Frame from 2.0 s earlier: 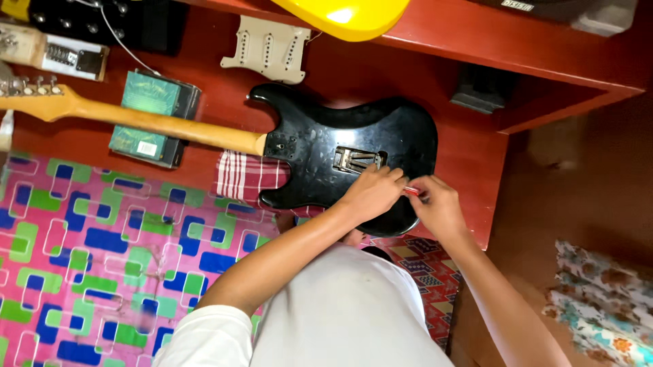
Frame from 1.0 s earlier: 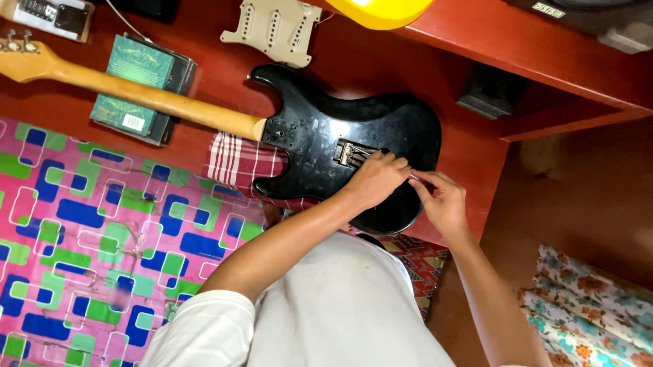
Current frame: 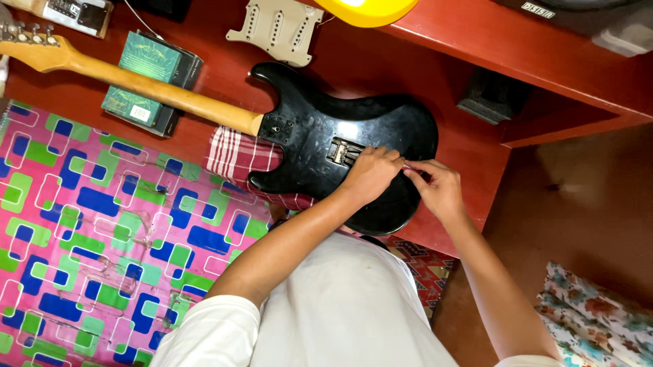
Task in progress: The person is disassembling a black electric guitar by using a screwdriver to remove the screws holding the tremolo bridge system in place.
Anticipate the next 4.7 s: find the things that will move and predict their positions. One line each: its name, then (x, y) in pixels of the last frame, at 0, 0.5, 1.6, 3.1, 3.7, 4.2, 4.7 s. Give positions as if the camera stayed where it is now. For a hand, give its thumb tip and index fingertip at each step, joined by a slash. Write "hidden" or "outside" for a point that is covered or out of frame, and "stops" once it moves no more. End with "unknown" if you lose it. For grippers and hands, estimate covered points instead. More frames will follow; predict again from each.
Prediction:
red-handled screwdriver: (406, 166) (406, 163) (408, 170) (400, 188) (401, 182) (399, 185) (402, 187)
left hand: (395, 163)/(396, 168) (396, 161)/(396, 165) (397, 169)/(396, 163) (394, 184)/(388, 186) (393, 177)/(391, 179) (389, 184)/(389, 183) (389, 190)/(390, 186)
right hand: (407, 172)/(406, 163) (409, 169)/(406, 159) (406, 175)/(411, 171) (397, 192)/(398, 182) (402, 186)/(403, 182) (403, 191)/(404, 182) (398, 195)/(404, 179)

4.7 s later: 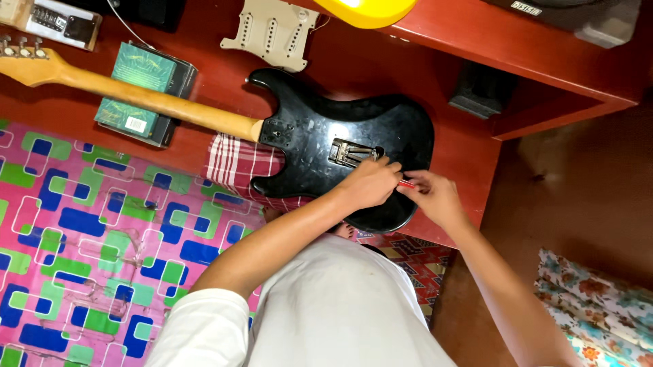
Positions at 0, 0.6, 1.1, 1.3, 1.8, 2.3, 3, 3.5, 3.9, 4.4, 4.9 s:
red-handled screwdriver: (405, 183) (399, 190) (403, 183) (402, 175) (402, 166) (406, 163) stops
left hand: (392, 187)/(392, 184) (392, 188)/(388, 189) (397, 185)/(393, 185) (393, 176)/(392, 176) (391, 167)/(393, 167) (392, 163)/(397, 162) stops
right hand: (402, 191)/(406, 176) (404, 193)/(402, 185) (403, 188)/(404, 181) (401, 177)/(402, 172) (404, 168)/(404, 163) (407, 165)/(407, 160) stops

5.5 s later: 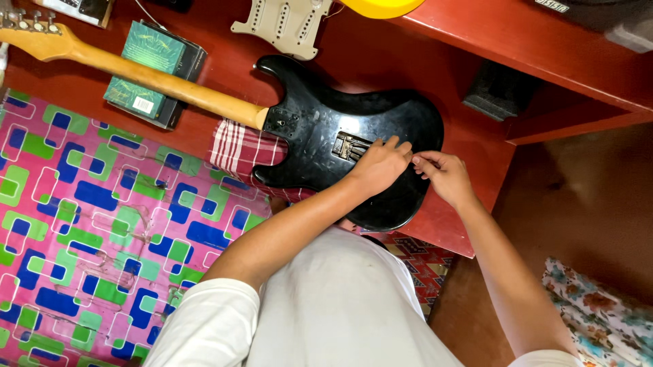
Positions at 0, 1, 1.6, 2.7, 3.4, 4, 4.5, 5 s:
left hand: (398, 157)/(406, 155) (401, 160)/(408, 158) (398, 162)/(405, 159) (390, 161)/(397, 156) (349, 144)/(351, 142) (410, 165)/(406, 161) (411, 163)/(405, 164) (403, 163)/(400, 165)

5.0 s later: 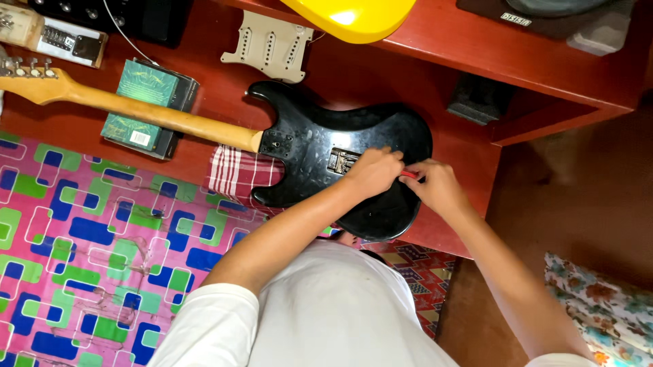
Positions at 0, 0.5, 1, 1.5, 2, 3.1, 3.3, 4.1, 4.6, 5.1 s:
red-handled screwdriver: (406, 173) (413, 156) (306, 147) (307, 152) (310, 151) (340, 158) (340, 160) (344, 156) (342, 154) (335, 142)
metal tremolo spring: (350, 157) (350, 157) (350, 157) (350, 157) (350, 157) (350, 157) (350, 157) (350, 157) (350, 150) (351, 143)
pair of metal tremolo springs: (347, 166) (347, 167) (348, 167) (342, 167) (372, 163) hidden hidden (353, 171) (354, 170) (369, 162)
left hand: (397, 173)/(394, 174) (401, 157)/(400, 155) (304, 150)/(307, 147) (305, 155)/(307, 154) (307, 155)/(309, 154) (342, 166)/(343, 162) (339, 165)/(344, 158) (344, 162)/(343, 156) (342, 160)/(341, 156) (342, 149)/(341, 145)
right hand: (407, 179)/(409, 170) (416, 180)/(423, 163) (349, 177)/(352, 173) (342, 172)/(350, 169) (380, 167)/(378, 162) (353, 170)/(362, 167) (354, 171)/(362, 168) (360, 179)/(358, 171) (360, 178)/(360, 171) (371, 166)/(375, 162)

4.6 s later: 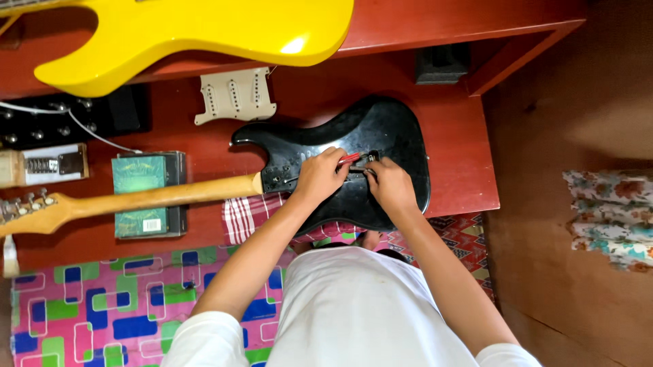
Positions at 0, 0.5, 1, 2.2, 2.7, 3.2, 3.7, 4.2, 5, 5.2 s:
red-handled screwdriver: (344, 160) (334, 152) (351, 156) (358, 157) (286, 170) (15, 179) outside outside outside outside
metal tremolo spring: (352, 153) (348, 147) (363, 152) (367, 156) (301, 163) (76, 163) outside outside outside outside
pair of metal tremolo springs: (360, 169) (372, 156) (394, 149) (384, 164) (329, 165) (46, 179) (52, 159) outside outside outside
left hand: (346, 165)/(344, 162) (343, 155)/(340, 153) (358, 159)/(354, 161) (365, 161)/(362, 162) (294, 171)/(295, 169) (22, 174)/(32, 176) outside outside outside outside
right hand: (369, 174)/(366, 168) (375, 160)/(377, 155) (389, 157)/(389, 155) (370, 170)/(379, 178) (327, 170)/(325, 192) (72, 175)/(81, 195) (61, 162)/(89, 169) (13, 166)/(52, 167) outside outside

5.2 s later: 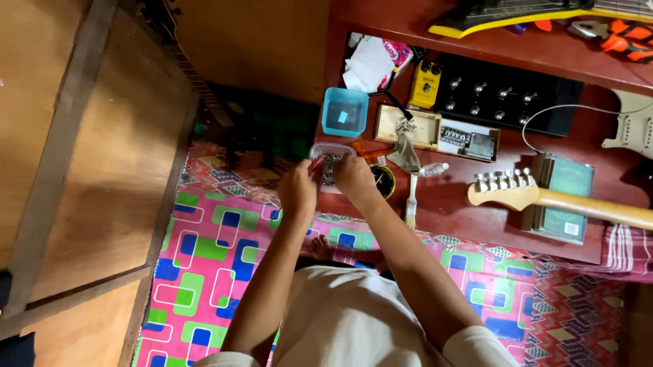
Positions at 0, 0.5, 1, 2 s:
red-handled screwdriver: (314, 165) (288, 172) (362, 164) outside
left hand: (316, 170)/(312, 169) (297, 170)/(293, 181) (366, 166)/(373, 170) outside
right hand: (343, 166)/(344, 168) (338, 161)/(335, 156) (360, 220)/(352, 204) outside

